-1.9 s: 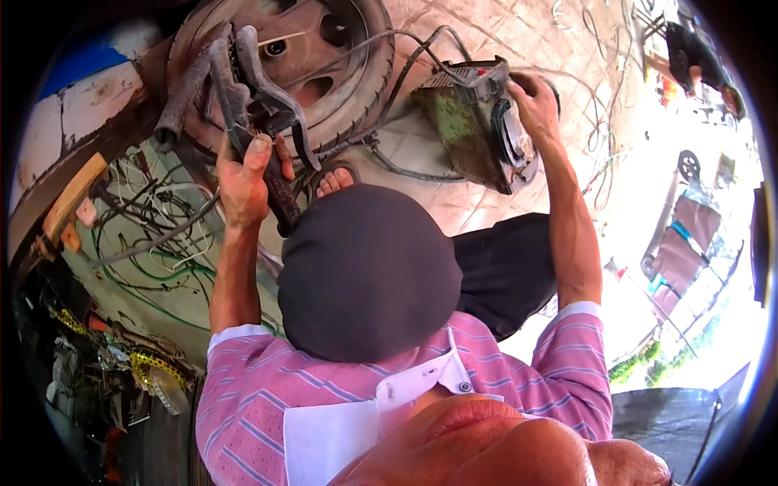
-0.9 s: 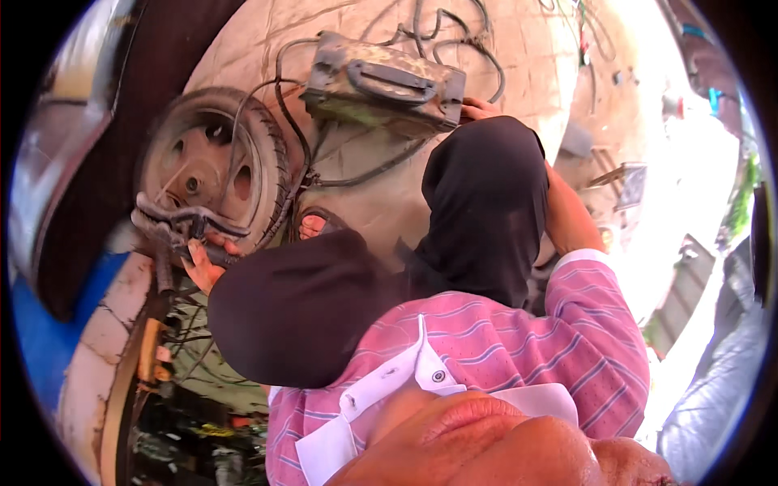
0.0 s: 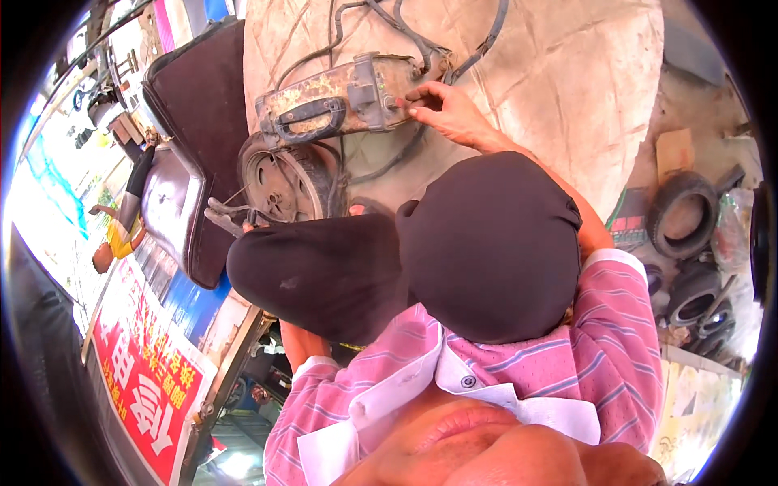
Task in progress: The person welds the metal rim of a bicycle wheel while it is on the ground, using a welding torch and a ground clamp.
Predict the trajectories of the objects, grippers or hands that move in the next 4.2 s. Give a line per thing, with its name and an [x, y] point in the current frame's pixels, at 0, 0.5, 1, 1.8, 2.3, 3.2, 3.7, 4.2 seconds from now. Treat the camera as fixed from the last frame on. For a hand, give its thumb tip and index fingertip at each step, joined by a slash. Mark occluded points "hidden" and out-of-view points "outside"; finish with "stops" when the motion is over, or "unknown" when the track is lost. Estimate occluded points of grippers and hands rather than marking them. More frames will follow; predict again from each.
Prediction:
welding electrode holder: [227, 216] [227, 221] [228, 220] [229, 217] [228, 217] [229, 221] [233, 234] [256, 238]
left hand: [255, 232]/[260, 231] [257, 233]/[263, 231] [257, 230]/[263, 229] [256, 229]/[263, 228] [257, 230]/[264, 228] [256, 230]/[263, 227] [254, 238]/[261, 235] [273, 251]/[282, 246]
right hand: [411, 112]/[409, 100] [403, 108]/[401, 97] [404, 110]/[403, 102] [396, 114]/[399, 99] [395, 112]/[400, 99] [418, 99]/[426, 108] [417, 100]/[424, 105] [416, 89]/[419, 93]

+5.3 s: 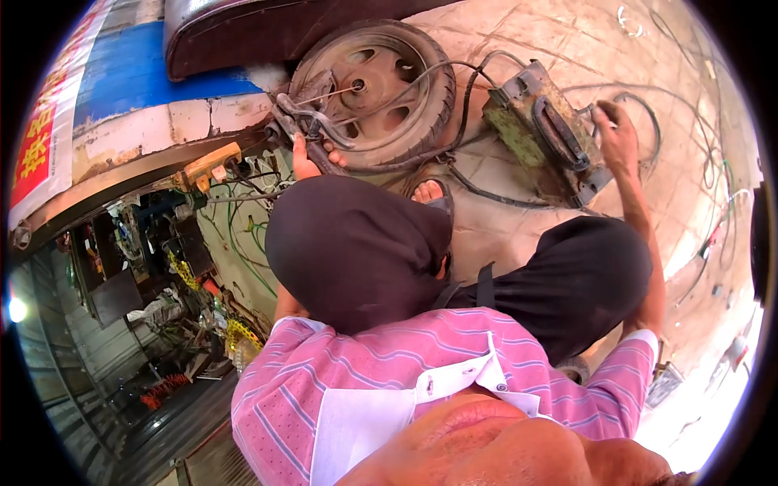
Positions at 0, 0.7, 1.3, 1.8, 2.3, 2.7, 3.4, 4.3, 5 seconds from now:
welding electrode holder: [303, 128] [321, 119] [324, 118] [324, 118] [303, 130] [375, 119] [324, 115] [322, 117] [365, 119]
left hand: [294, 135]/[318, 133] [327, 131]/[331, 134] [331, 127]/[335, 128] [330, 129]/[334, 131] [287, 132]/[316, 128] [372, 144]/[366, 136] [329, 126]/[334, 127] [330, 131]/[335, 132] [363, 142]/[353, 138]
right hand: [600, 112]/[602, 104] [576, 128]/[583, 115] [578, 128]/[587, 116] unknown

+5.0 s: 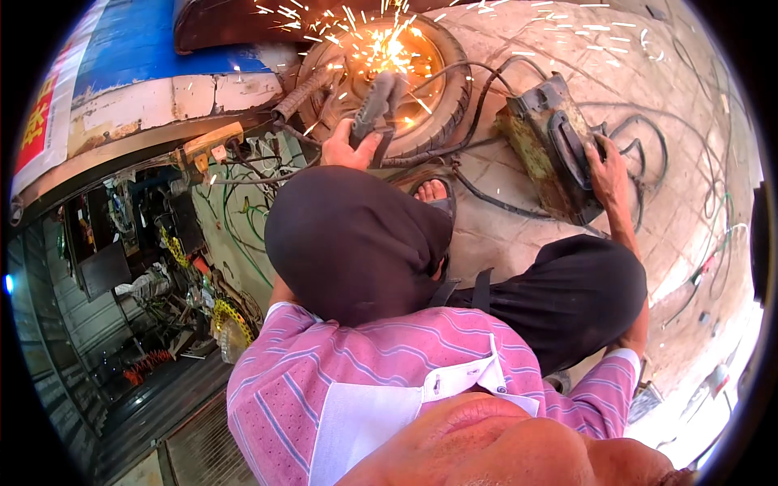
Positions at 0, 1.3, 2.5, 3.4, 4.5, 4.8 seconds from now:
welding electrode holder: [377, 109] [340, 111] [342, 105] [344, 105] [325, 108] [338, 106]
rusty portable welding machine: [553, 148] [571, 142] [596, 129] stops
left hand: [373, 134]/[363, 128] [342, 132]/[338, 127] [344, 123]/[340, 117] [343, 121]/[341, 121] [331, 114]/[334, 115] [342, 118]/[345, 117]
right hand: [591, 146]/[598, 135] [598, 112]/[594, 122] [583, 163]/[564, 151] [570, 154]/[568, 154] [598, 129]/[604, 118] [603, 135]/[608, 123]

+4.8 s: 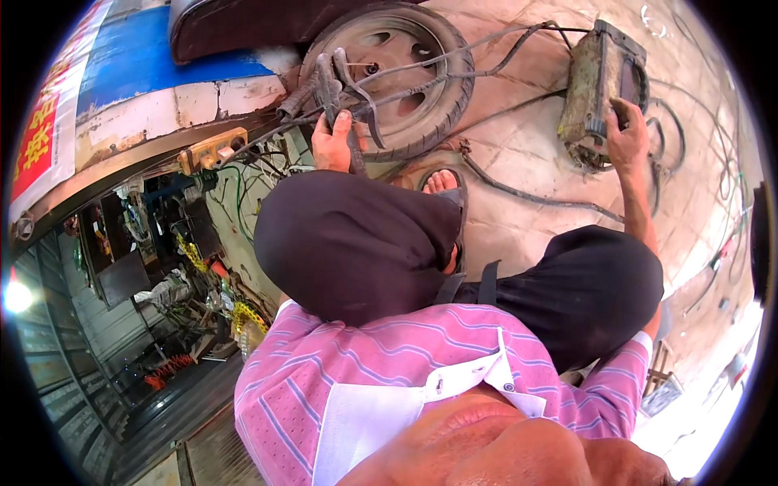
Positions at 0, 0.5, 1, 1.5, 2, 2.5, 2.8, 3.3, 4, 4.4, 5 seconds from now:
welding electrode holder: [337, 102] [335, 102] [315, 113] [341, 109] [337, 100] [341, 97] [333, 100] [338, 98] [341, 97] [327, 108] [386, 97]
left hand: [342, 113]/[345, 112] [342, 112]/[347, 114] [310, 116]/[334, 120] [345, 127]/[343, 127] [340, 115]/[339, 111] [341, 113]/[340, 112] [330, 117]/[329, 117] [345, 112]/[349, 113] [350, 112]/[353, 115] [331, 123]/[350, 127] [388, 125]/[367, 117]
right hand: [612, 111]/[615, 97] [612, 112]/[615, 97] [610, 111]/[614, 99] [619, 149]/[628, 141] [585, 143]/[600, 150] [592, 139]/[582, 141] [599, 146]/[592, 152] [605, 80]/[604, 68] [593, 87]/[594, 72] stops

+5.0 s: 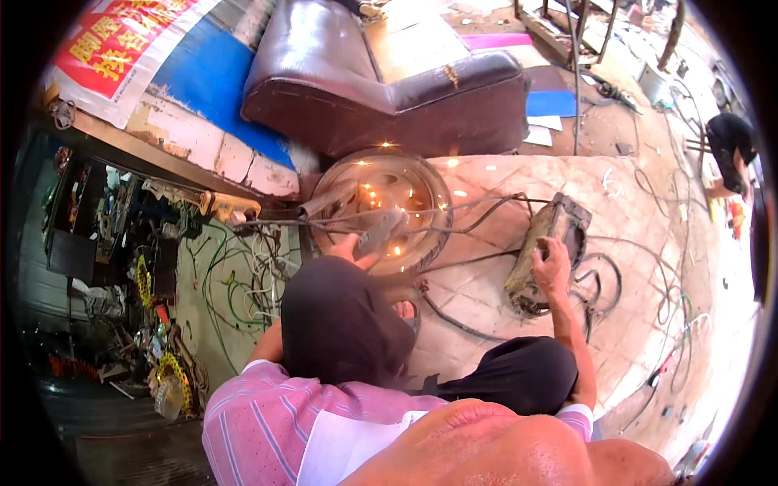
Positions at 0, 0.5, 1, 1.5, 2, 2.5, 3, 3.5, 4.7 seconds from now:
welding electrode holder: [378, 231] [339, 213] [339, 217] [338, 219] [325, 212] [357, 224] [340, 219] stops
left hand: [373, 254]/[357, 242] [345, 231]/[343, 229] [346, 234]/[346, 235] [344, 236]/[344, 240] [327, 223]/[336, 231] [359, 245]/[353, 240] [348, 238]/[344, 237] stops

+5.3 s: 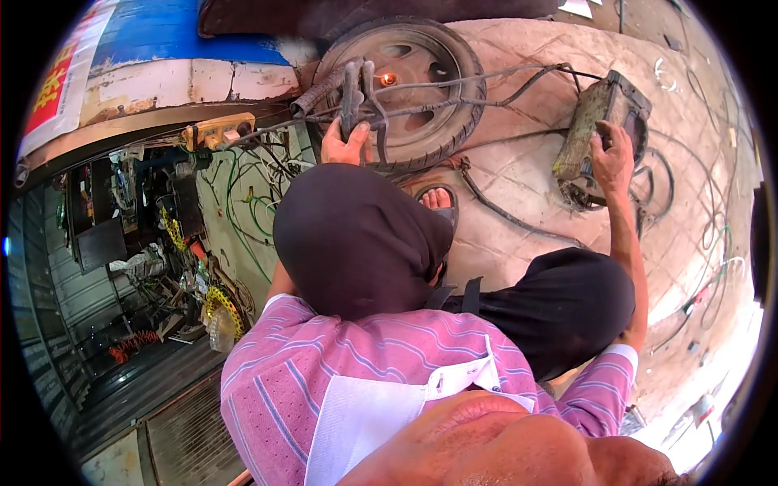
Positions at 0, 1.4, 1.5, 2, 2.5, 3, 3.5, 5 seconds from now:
welding electrode holder: [356, 101] [352, 104] [339, 104] [385, 113] [351, 102] [357, 100] hidden [360, 117]
left hand: [364, 125]/[362, 121] [361, 124]/[359, 127] [351, 122]/[355, 127] [382, 138]/[370, 134] [361, 126]/[359, 125] [365, 124]/[364, 121] unknown

